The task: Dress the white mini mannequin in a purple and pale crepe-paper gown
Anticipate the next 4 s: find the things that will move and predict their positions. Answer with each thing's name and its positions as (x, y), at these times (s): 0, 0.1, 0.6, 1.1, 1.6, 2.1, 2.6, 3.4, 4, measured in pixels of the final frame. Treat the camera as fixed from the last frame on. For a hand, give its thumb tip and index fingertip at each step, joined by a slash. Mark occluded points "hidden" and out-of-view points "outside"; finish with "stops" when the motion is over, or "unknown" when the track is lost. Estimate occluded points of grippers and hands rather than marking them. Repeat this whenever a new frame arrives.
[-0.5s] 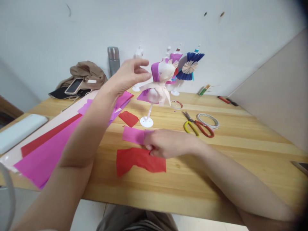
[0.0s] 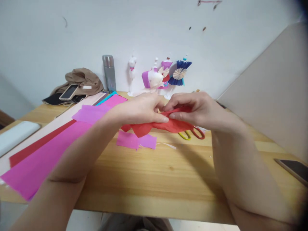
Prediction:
large red crepe-paper piece: (161, 123) (167, 121) (171, 119) (172, 106) (170, 111) (168, 107) (159, 116) (145, 113) (126, 118)
left hand: (166, 119)/(161, 121) (167, 120)/(163, 122) (178, 111)/(175, 112) (175, 97)/(167, 98) (172, 104)/(169, 108) (165, 105)/(161, 108) (157, 110)/(152, 114) (146, 105)/(144, 109) (137, 104)/(141, 107)
right hand: (168, 115)/(168, 115) (174, 112)/(172, 109) (180, 106)/(176, 99) (182, 90)/(176, 88) (184, 88)/(183, 92) (183, 89)/(183, 92) (171, 97)/(175, 104) (164, 96)/(169, 100) (159, 120)/(151, 122)

